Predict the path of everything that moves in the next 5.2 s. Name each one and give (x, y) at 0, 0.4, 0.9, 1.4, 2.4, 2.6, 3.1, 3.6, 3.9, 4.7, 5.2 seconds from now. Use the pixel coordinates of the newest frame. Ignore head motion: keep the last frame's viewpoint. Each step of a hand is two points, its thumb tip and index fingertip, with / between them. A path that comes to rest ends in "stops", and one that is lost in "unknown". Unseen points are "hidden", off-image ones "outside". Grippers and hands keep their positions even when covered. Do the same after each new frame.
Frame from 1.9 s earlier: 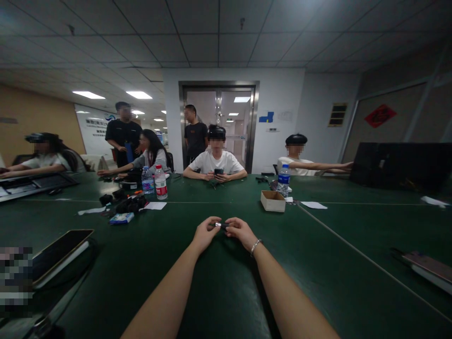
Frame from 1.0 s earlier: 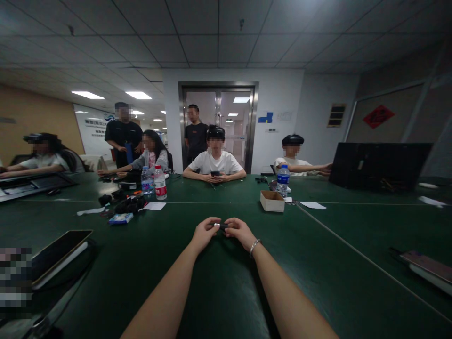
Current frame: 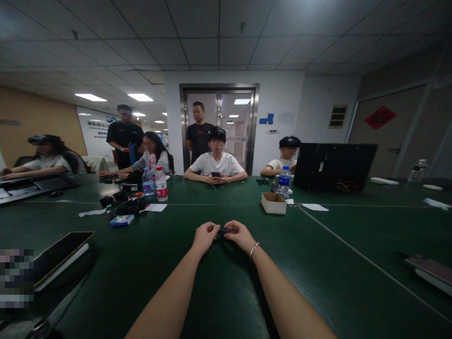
right hand: (225, 237)/(225, 228) (225, 237)/(226, 228) (225, 236)/(226, 228) (226, 225)/(226, 226) (226, 228)/(226, 227) stops

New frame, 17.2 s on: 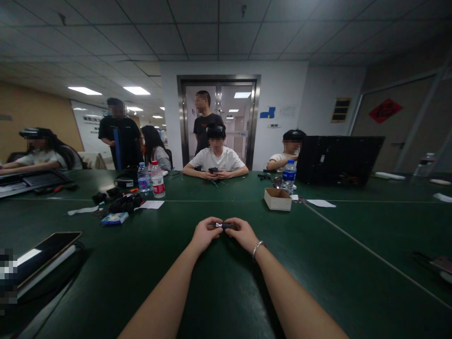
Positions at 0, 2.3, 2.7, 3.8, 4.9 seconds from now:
small black USB stick with silver plug: (225, 225) hidden (222, 211) stops

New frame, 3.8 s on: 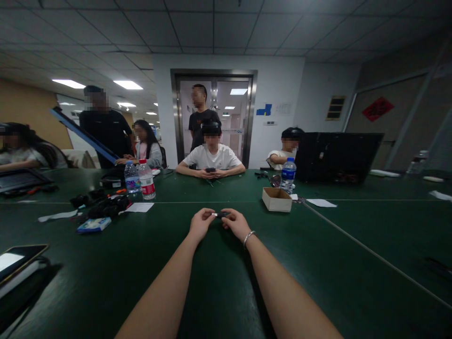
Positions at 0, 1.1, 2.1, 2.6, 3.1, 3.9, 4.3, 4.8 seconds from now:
left hand: (215, 215)/(215, 213) (216, 216)/(214, 213) (185, 237)/(200, 233) unknown

